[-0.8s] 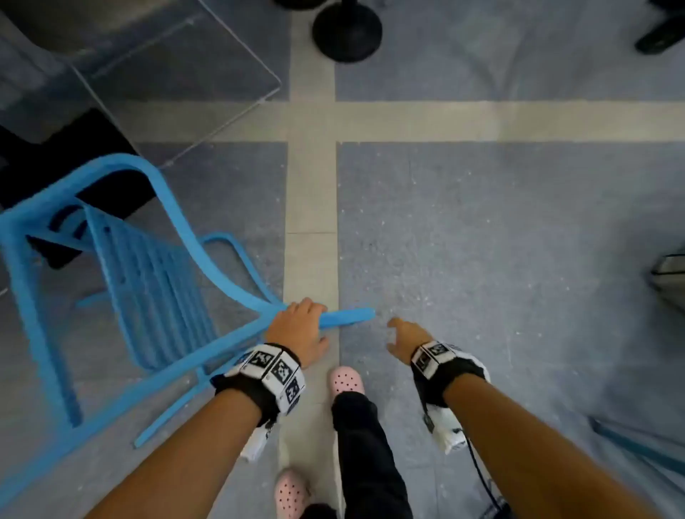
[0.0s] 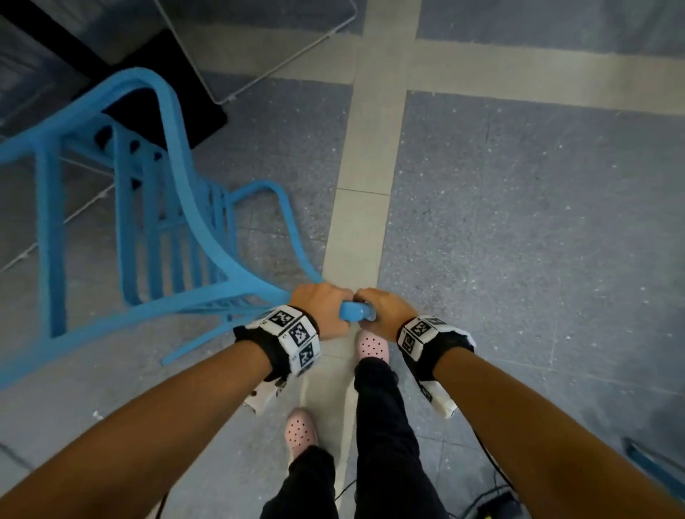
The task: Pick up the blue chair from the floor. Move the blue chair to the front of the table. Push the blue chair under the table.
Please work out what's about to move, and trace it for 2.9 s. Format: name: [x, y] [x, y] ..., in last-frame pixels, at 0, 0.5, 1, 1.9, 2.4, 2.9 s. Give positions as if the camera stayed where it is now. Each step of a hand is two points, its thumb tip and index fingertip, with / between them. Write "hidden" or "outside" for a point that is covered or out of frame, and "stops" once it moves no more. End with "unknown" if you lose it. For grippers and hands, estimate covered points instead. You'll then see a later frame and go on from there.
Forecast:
blue slatted chair: [171, 235] outside outside outside outside outside
left hand: [347, 317]/[350, 308] outside outside outside outside outside
right hand: [362, 321]/[358, 307] [226, 391]/[210, 374] outside outside [98, 486]/[100, 461] [78, 298]/[89, 294]

